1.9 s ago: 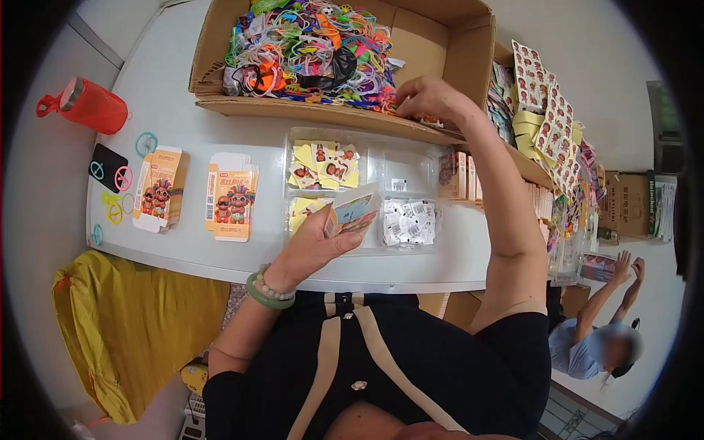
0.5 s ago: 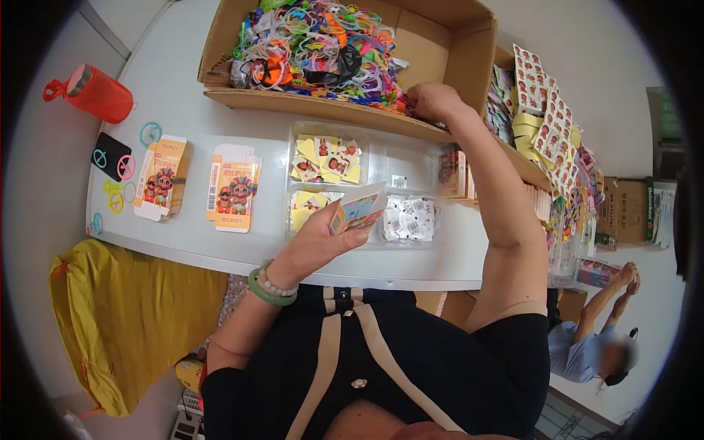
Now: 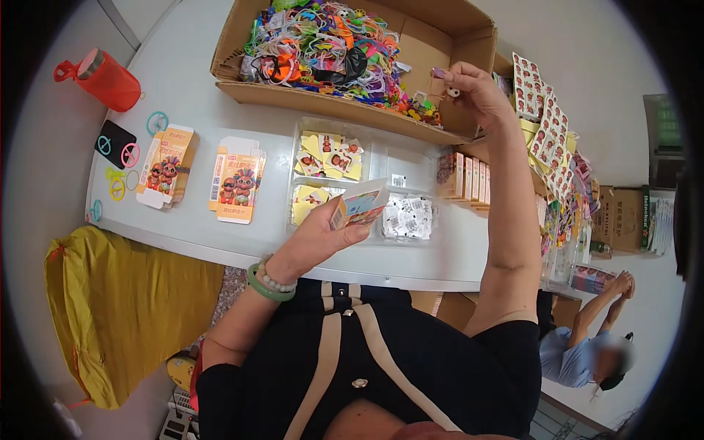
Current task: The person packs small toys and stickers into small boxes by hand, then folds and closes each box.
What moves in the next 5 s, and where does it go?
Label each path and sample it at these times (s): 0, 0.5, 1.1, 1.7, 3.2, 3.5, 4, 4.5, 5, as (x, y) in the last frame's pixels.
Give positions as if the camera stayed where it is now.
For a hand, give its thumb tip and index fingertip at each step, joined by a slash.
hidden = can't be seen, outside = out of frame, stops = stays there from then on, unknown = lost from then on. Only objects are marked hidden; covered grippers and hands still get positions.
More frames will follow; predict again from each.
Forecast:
small orange cartoon box: (359, 207) (362, 224) (360, 263) (370, 258) (371, 281) (365, 298) (357, 301) (353, 299) (349, 300)
purple toy with soccer ball charm: (447, 82) (423, 157) (379, 253) (383, 246) hidden hidden hidden hidden hidden
left hand: (369, 228)/(371, 204) (375, 248)/(373, 216) (382, 283)/(386, 250) (384, 280)/(389, 248) (375, 290)/(380, 263) (369, 317)/(375, 288) (345, 291)/(355, 287) (336, 283)/(351, 272) (342, 282)/(351, 272)
right hand: (444, 75)/(450, 80) (440, 165)/(444, 162) (380, 259)/(380, 243) (393, 251)/(396, 236) (399, 268)/(389, 260) (383, 277)/(377, 280) (367, 284)/(356, 280) (367, 292)/(361, 275) (357, 279)/(359, 277)

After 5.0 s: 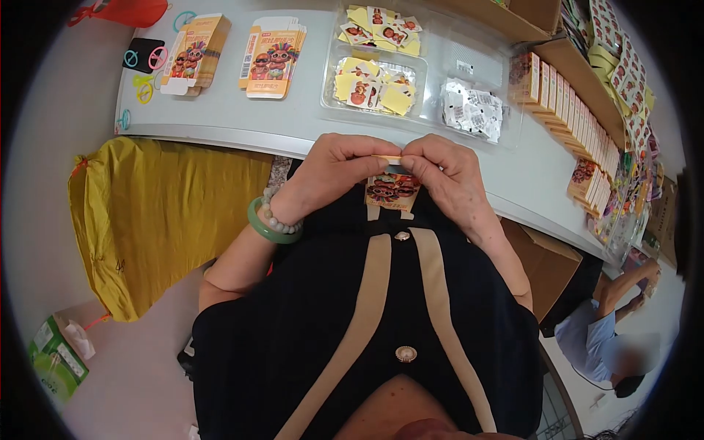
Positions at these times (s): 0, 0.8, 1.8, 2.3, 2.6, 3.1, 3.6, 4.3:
small orange cartoon box: (392, 186) (389, 185) (458, 156) (580, 179) stops
small orange cartoon box: (273, 58) (273, 58) (273, 58) (273, 58) (276, 52) (291, 43) (399, 138) (405, 151)
left hand: (386, 164)/(399, 155) (372, 172)/(387, 153) (468, 141)/(472, 125) (396, 103)/(396, 92) (290, 79)/(255, 50) (303, 85)/(249, 33) (405, 134)/(422, 117) (422, 153)/(431, 117)
right hand: (406, 164)/(409, 162) (408, 176)/(401, 159) (478, 168)/(498, 136) (594, 184)/(604, 184) (566, 151)/(573, 142) (470, 113)/(472, 91) (428, 132)/(436, 102) (449, 188)/(443, 167)

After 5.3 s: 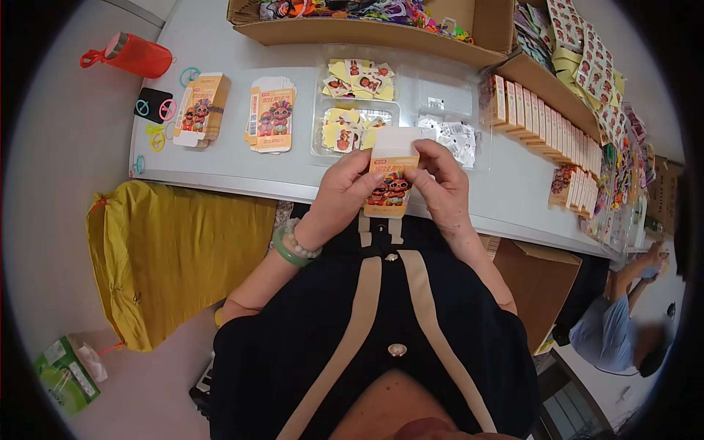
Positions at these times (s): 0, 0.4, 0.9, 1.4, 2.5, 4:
small orange cartoon box: (391, 179) (392, 185) (394, 198) (391, 203) (392, 197) (403, 110)
left hand: (382, 174)/(385, 159) (383, 179)/(381, 146) (385, 189)/(391, 178) (380, 193)/(380, 150) (374, 160)/(385, 142) (416, 130)/(410, 105)
right hand: (414, 169)/(418, 150) (415, 183)/(416, 173) (416, 191)/(419, 152) (409, 180)/(403, 175) (415, 164)/(408, 155) (541, 71)/(539, 54)

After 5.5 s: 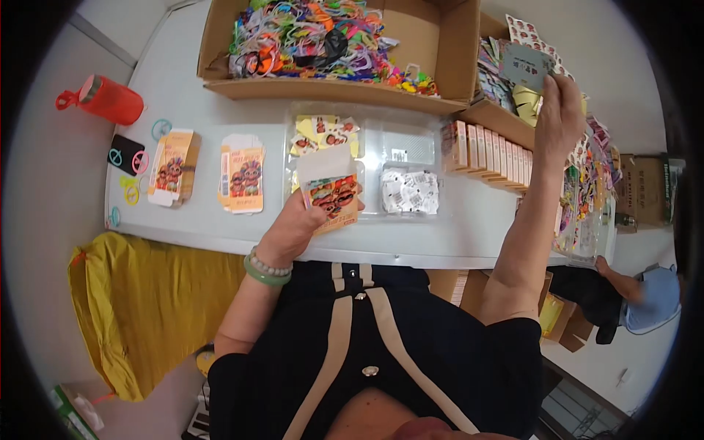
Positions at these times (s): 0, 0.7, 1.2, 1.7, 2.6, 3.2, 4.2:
small orange cartoon box: (331, 192) (351, 185) (348, 190) (315, 205) (335, 199) (324, 196) (319, 220)
small pink toy: hidden hidden hidden hidden (413, 53) (328, 191) hidden
left hand: (327, 212)/(351, 181) (346, 200)/(360, 181) (341, 201)/(360, 180) (306, 215)/(328, 190) (328, 217)/(347, 188) (334, 209)/(352, 179) (330, 243)/(336, 202)
right hand: (546, 82)/(549, 78) (424, 84)/(421, 80) (429, 50)/(430, 52) (425, 101)/(423, 98) (419, 46)/(419, 53) (360, 180)/(343, 173) (412, 209)/(414, 202)

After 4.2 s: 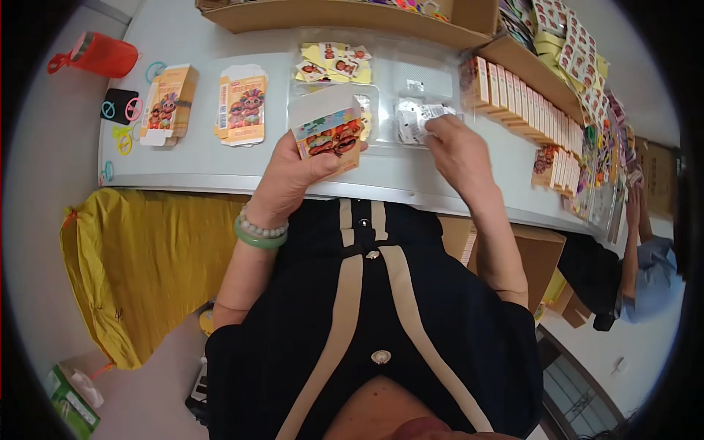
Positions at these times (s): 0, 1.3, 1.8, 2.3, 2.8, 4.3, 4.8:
small orange cartoon box: (329, 134) (363, 143) (366, 145) (365, 144) hidden (297, 172) (313, 165)
small white label: hidden (403, 124) (425, 115) (427, 114) (436, 104) hidden hidden
left hand: (342, 157)/(348, 118) (375, 170)/(374, 138) stops
right hand: (431, 138)/(433, 131) (409, 132)/(406, 121) (435, 116)/(436, 111) (436, 113)/(436, 107) (447, 103)/(446, 99) (343, 104)/(345, 101) (346, 147)/(329, 144)

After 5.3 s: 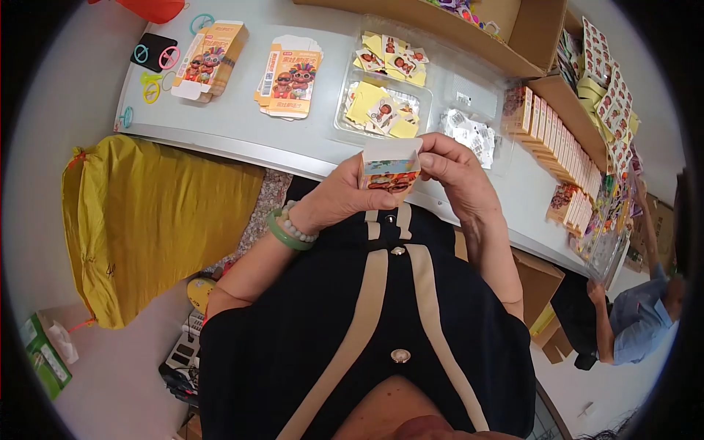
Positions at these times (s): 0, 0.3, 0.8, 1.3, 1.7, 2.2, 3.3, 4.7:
small orange cartoon box: (389, 173) (387, 200) (371, 205) (346, 197) (347, 208) (350, 221) (384, 208) (387, 214)
left hand: (397, 202)/(406, 162) (387, 215)/(399, 187) (351, 182)/(361, 202) (329, 186)/(334, 181) (337, 195)/(338, 188) (339, 195)/(348, 190) (371, 191)/(384, 180) (377, 200)/(393, 187)
right hand: (422, 158)/(413, 149) (409, 187)/(400, 185) (393, 176)/(376, 161) (354, 176)/(347, 159) (344, 188)/(344, 186) (363, 197)/(356, 188) (407, 188)/(399, 185) (413, 199)/(409, 196)

